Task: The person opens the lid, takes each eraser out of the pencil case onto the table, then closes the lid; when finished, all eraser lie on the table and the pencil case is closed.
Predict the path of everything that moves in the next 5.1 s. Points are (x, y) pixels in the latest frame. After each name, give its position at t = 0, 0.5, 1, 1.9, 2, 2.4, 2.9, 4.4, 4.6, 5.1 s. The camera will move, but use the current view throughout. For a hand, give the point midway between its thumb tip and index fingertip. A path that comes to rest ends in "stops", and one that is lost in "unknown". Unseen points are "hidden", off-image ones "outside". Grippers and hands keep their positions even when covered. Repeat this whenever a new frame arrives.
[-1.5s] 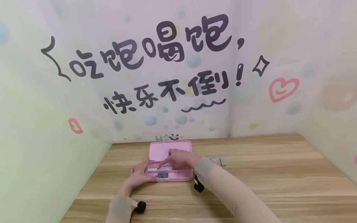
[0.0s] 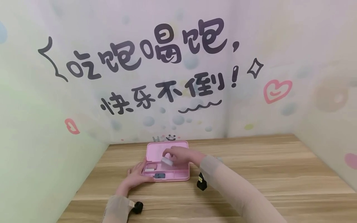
pale lavender eraser: (167, 162) (177, 164) (185, 163) (213, 157) (215, 157) (222, 157) (226, 158) stops
right hand: (167, 159) (177, 164) (185, 163) (213, 158) (216, 158) (223, 158) (227, 158) stops

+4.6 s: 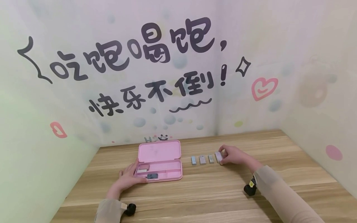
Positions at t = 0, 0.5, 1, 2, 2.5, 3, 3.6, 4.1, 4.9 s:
dark blue eraser: (152, 176) (152, 176) (152, 176) (152, 176) (152, 176) (152, 176) (152, 176) (155, 170) (176, 166)
right hand: (219, 157) (219, 157) (210, 151) (160, 168) (154, 174) (152, 176) (152, 176) (156, 170) (176, 166)

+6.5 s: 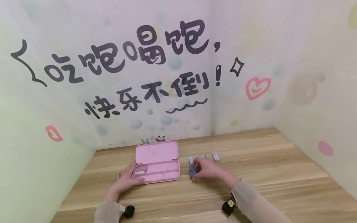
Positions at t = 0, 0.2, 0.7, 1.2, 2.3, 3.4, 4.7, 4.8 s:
right hand: (192, 172) (192, 173) (192, 174) (192, 174) (175, 164) (141, 175) (137, 178) (137, 178)

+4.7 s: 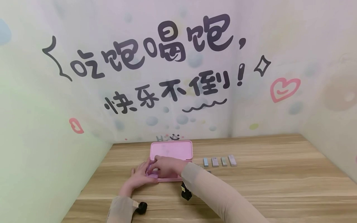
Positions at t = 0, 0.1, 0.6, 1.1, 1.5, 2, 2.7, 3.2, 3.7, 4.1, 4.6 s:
light pink eraser: (153, 176) (153, 176) (155, 175) (159, 172) (169, 169) (179, 169) (197, 170) (211, 169) (216, 171) (217, 173) (217, 175)
right hand: (151, 175) (152, 175) (154, 175) (159, 170) (169, 169) (178, 169) (196, 169) (211, 170) (216, 173) (217, 174) (217, 176)

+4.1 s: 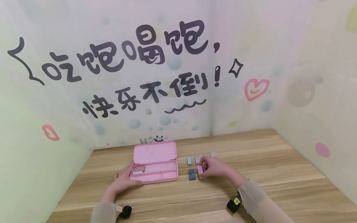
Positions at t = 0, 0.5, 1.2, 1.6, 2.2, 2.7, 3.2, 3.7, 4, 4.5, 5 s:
right hand: (199, 171) (199, 173) (199, 173) (199, 173) (183, 165) (160, 160) (147, 164) (141, 167) (140, 168) stops

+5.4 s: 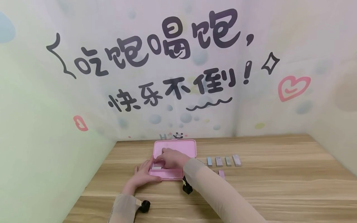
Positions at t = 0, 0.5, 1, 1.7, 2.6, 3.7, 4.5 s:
dusty rose eraser: (158, 165) (159, 164) (158, 164) (159, 164) (161, 161) (189, 155) (212, 161)
right hand: (157, 165) (157, 165) (157, 165) (156, 165) (159, 160) (188, 156) (211, 162)

